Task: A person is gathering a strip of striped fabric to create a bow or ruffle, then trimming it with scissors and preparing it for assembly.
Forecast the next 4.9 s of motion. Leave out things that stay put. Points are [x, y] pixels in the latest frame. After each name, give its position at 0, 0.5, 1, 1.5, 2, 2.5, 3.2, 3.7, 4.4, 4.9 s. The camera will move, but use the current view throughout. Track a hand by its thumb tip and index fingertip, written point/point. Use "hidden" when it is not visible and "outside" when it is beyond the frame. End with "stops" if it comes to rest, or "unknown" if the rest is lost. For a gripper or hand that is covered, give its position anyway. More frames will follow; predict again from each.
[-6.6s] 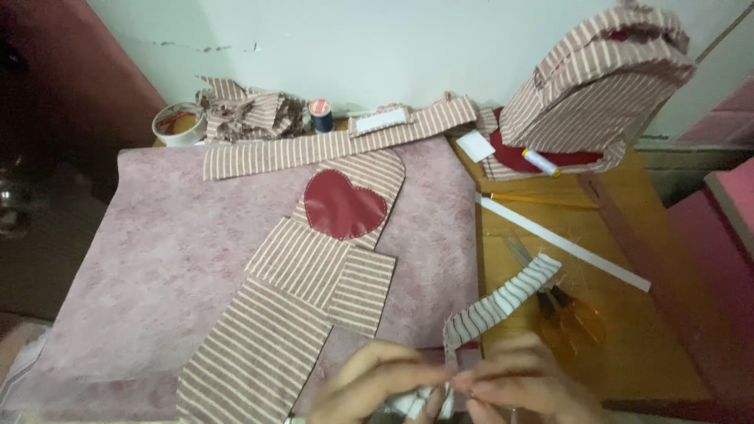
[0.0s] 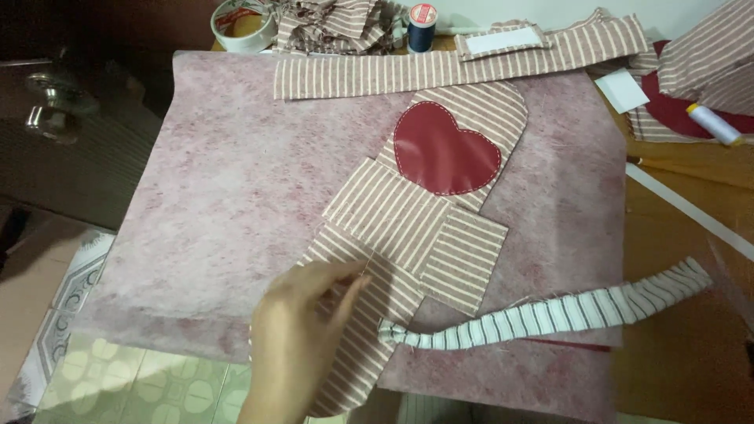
white fabric strip with dark stripes: [554, 314] [555, 324] [552, 346] [560, 346] [554, 332] [554, 345] [562, 344] [570, 350] [570, 331] [570, 323]
orange-handled scissors: hidden hidden [713, 355] outside stops
sewing needle: [369, 261] [366, 283] stops
left hand: [364, 283]/[362, 265] [410, 366]/[400, 319] [463, 410]/[467, 393] outside/[510, 421] [506, 405]/[500, 415] [489, 384]/[492, 386] [481, 374]/[485, 366] [512, 409]/[521, 394] [494, 395]/[502, 384] [469, 368]/[473, 381]

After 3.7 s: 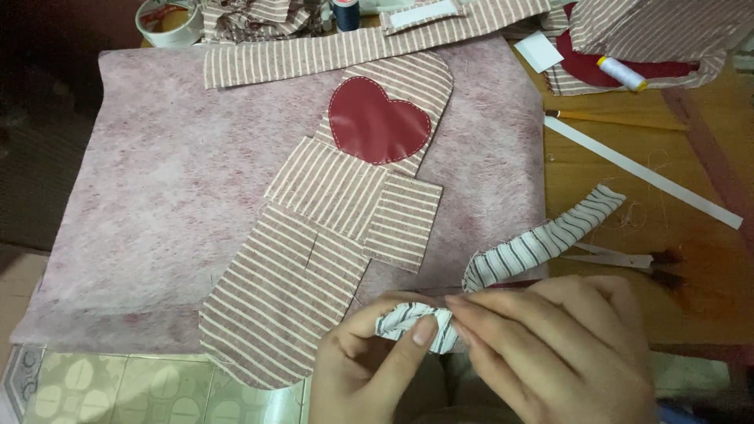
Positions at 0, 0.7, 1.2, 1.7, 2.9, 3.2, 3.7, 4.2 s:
white fabric strip with dark stripes: [485, 269] [490, 257] [491, 251] [483, 264] [495, 258] [476, 292] [476, 288] [515, 249]
left hand: [433, 324]/[443, 312] [425, 321]/[433, 313] [404, 304]/[411, 317] [432, 318]/[416, 301] [435, 321]/[421, 309] [425, 317]/[406, 307] [412, 309]/[399, 294] [347, 276]/[331, 260]
right hand: [467, 316]/[456, 303] [460, 321]/[456, 281] [458, 307]/[458, 290] [461, 303]/[462, 304] [449, 304]/[451, 302] [488, 275]/[468, 276] [492, 270]/[471, 263] [407, 274]/[405, 254]

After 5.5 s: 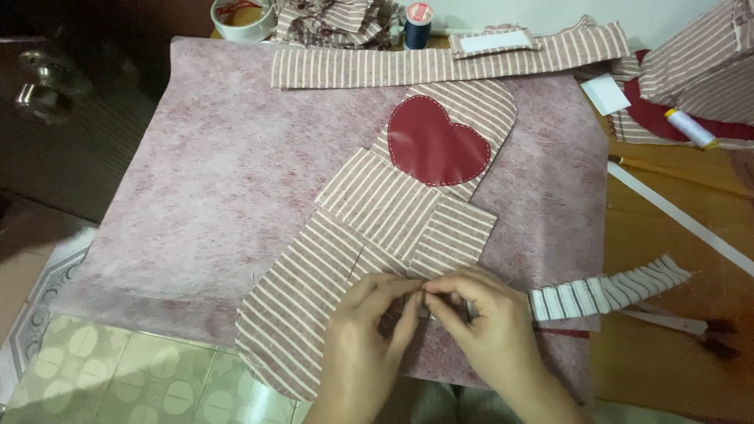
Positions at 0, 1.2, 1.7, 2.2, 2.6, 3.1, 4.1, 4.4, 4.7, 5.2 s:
white fabric strip with dark stripes: [540, 304] [540, 305] [540, 305] [542, 305] [548, 305] [547, 304] [550, 305] stops
left hand: [421, 299]/[423, 281] [418, 291]/[420, 291] [422, 298]/[423, 285] [425, 295]/[422, 289] [429, 295]/[426, 289] [425, 294]/[424, 290] [427, 297]/[425, 296] [429, 299]/[428, 293] [425, 301]/[428, 301] [436, 311]/[432, 307]
right hand: [428, 297]/[426, 290] [424, 301]/[425, 296] [429, 295]/[428, 291] [436, 292]/[428, 289] [436, 293]/[431, 280] [433, 296]/[427, 281] [434, 296]/[430, 288] [437, 298]/[434, 290] [442, 292]/[442, 289] [447, 290]/[445, 283]

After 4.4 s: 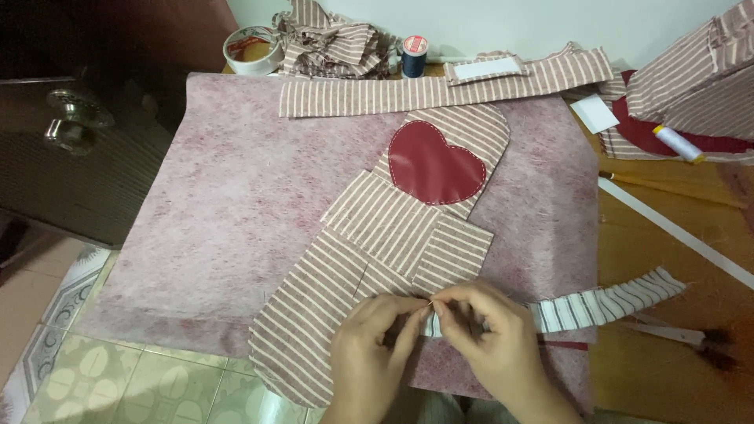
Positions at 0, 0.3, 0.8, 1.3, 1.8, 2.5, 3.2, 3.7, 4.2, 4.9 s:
left hand: [429, 313]/[428, 307] [424, 315]/[427, 314] [435, 324]/[431, 321] [430, 315]/[415, 280] [427, 315]/[429, 306] [420, 312]/[421, 307] [411, 311]/[423, 307] [418, 309]/[418, 312] [424, 309]/[424, 309] [416, 309]/[417, 310]
right hand: [437, 311]/[433, 304] [441, 306]/[441, 303] [445, 303]/[443, 297] [434, 316]/[428, 311] [434, 315]/[427, 289] [431, 312]/[430, 311] [434, 310]/[432, 309] [434, 314]/[433, 306] [435, 307]/[435, 308] [443, 304]/[442, 303]

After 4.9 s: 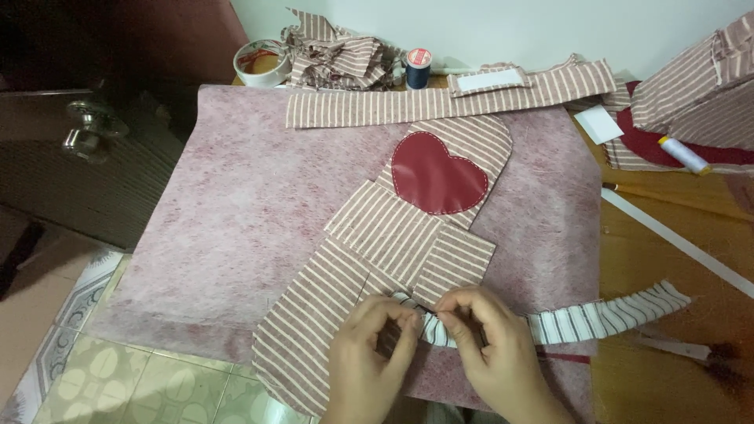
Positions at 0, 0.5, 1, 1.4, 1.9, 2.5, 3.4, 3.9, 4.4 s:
left hand: [416, 318]/[417, 319] [411, 320]/[408, 325] [444, 341]/[444, 336] [442, 336]/[432, 328] [429, 322]/[426, 316] [424, 317]/[424, 311] [421, 312]/[422, 320] [425, 312]/[423, 319] [413, 307]/[412, 315]
right hand: [442, 314]/[441, 313] [457, 312]/[447, 318] [449, 312]/[448, 312] [444, 320]/[444, 323] [446, 313]/[438, 303] [430, 321]/[431, 318] [429, 331]/[431, 316] [438, 320]/[436, 315] [455, 311]/[454, 311]

